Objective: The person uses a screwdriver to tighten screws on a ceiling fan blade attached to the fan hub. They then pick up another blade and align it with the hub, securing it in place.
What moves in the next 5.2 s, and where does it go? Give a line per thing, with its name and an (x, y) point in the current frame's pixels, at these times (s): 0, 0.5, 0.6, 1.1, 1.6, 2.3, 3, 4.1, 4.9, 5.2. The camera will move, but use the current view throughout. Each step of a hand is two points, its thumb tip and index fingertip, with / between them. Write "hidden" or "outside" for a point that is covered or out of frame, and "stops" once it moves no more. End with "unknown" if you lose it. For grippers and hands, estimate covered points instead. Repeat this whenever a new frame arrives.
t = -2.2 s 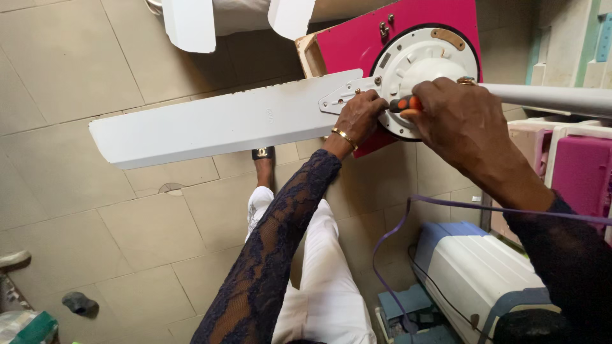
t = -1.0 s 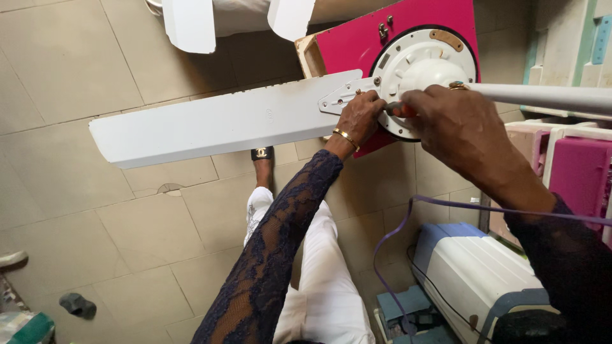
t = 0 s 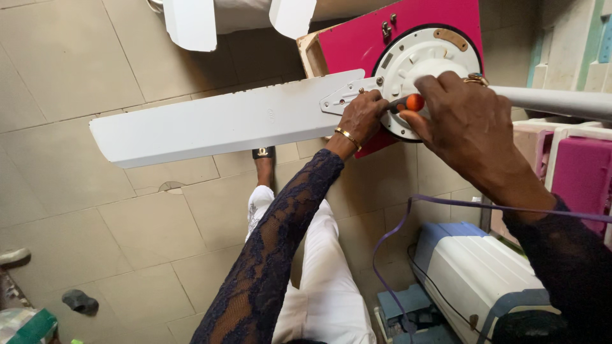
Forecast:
right hand: (405, 120)/(426, 97) (400, 130)/(434, 117) (403, 124)/(428, 107) (395, 123)/(421, 107) (392, 115)/(413, 105) (400, 115)/(427, 108) (406, 115)/(438, 109) (403, 115)/(421, 107) (407, 114)/(442, 113) (413, 124)/(399, 110)

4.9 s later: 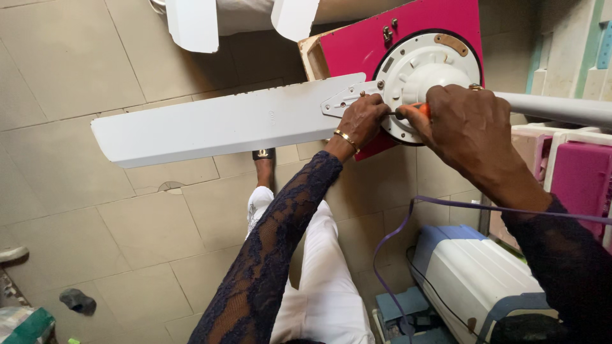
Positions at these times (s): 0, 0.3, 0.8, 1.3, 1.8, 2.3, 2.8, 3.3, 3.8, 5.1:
orange and black screwdriver: (411, 112) (399, 112) (398, 109) (405, 106) (411, 104) (408, 107) (402, 111) (403, 111) (401, 110) (399, 105)
right hand: (407, 118)/(441, 118) (413, 128)/(399, 114) (410, 126)/(397, 103) (406, 114)/(416, 89) (406, 111)/(433, 106) (404, 122)/(433, 112) (406, 121)/(411, 110) (418, 124)/(412, 109) (419, 125)/(409, 114) (406, 113)/(406, 101)

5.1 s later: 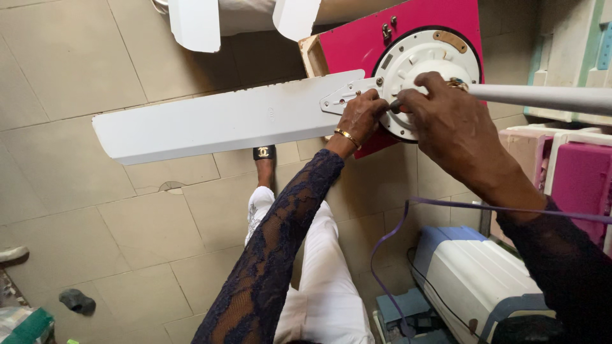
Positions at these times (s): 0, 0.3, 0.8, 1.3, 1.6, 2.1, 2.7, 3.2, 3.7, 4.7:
right hand: (406, 114)/(406, 102) (399, 115)/(421, 106) (404, 119)/(399, 106) (409, 113)/(406, 88) (408, 110)/(424, 104) (408, 122)/(402, 107) (408, 122)/(407, 107) (412, 124)/(406, 106) (408, 118)/(418, 84) (408, 113)/(431, 112)

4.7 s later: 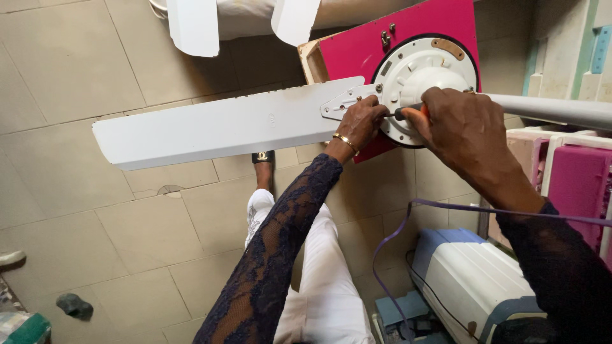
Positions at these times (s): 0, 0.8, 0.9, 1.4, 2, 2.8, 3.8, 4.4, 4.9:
orange and black screwdriver: (409, 113) (404, 111) (396, 112) (407, 112) (408, 112) (397, 115) (408, 111) stops
right hand: (408, 117)/(430, 117) (409, 124)/(418, 104) (416, 136)/(400, 112) (401, 117)/(427, 101) (401, 117)/(428, 107) (403, 126)/(399, 113) (401, 120)/(432, 113) (402, 119)/(436, 114) (396, 119)/(427, 113)

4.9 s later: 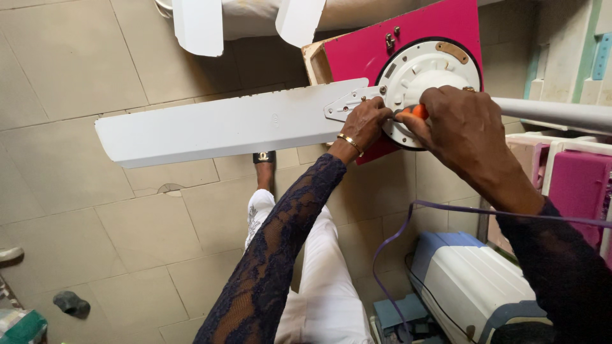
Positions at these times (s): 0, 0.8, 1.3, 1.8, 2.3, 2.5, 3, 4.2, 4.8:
right hand: (399, 122)/(430, 116) (406, 119)/(420, 94) (403, 124)/(435, 118) (407, 120)/(439, 117) (406, 117)/(428, 109) (404, 116)/(422, 99) (406, 116)/(428, 114) (408, 123)/(440, 121) (413, 122)/(447, 122)

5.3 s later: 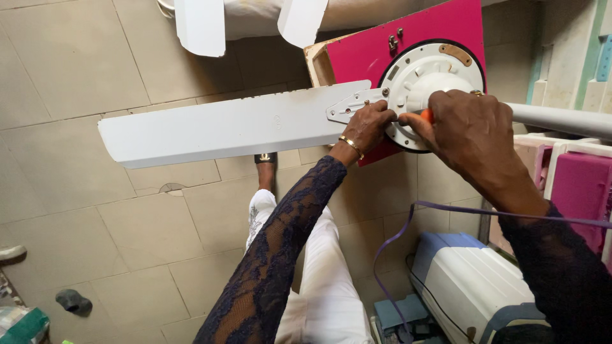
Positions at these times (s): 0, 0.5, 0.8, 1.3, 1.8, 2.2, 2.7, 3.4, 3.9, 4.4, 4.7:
orange and black screwdriver: (416, 117) (410, 116) (407, 115) (415, 113) (414, 112) (402, 117) (399, 116) (400, 115) (406, 114) (411, 121) (396, 185)
left hand: (389, 121)/(390, 120) (388, 125)/(390, 120) (388, 121)/(389, 119) (386, 121)/(388, 120) (387, 121)/(391, 118) (385, 121)/(389, 119) (386, 121)/(389, 119) (385, 123)/(387, 119) (386, 121)/(389, 119) (387, 138)/(398, 117) (372, 189)/(377, 168)
right hand: (407, 124)/(440, 121) (410, 121)/(429, 118) (412, 128)/(410, 105) (411, 124)/(442, 116) (406, 123)/(440, 121) (409, 130)/(407, 116) (412, 131)/(404, 115) (407, 130)/(405, 109) (406, 128)/(408, 96) (395, 132)/(415, 112) (384, 194)/(399, 175)

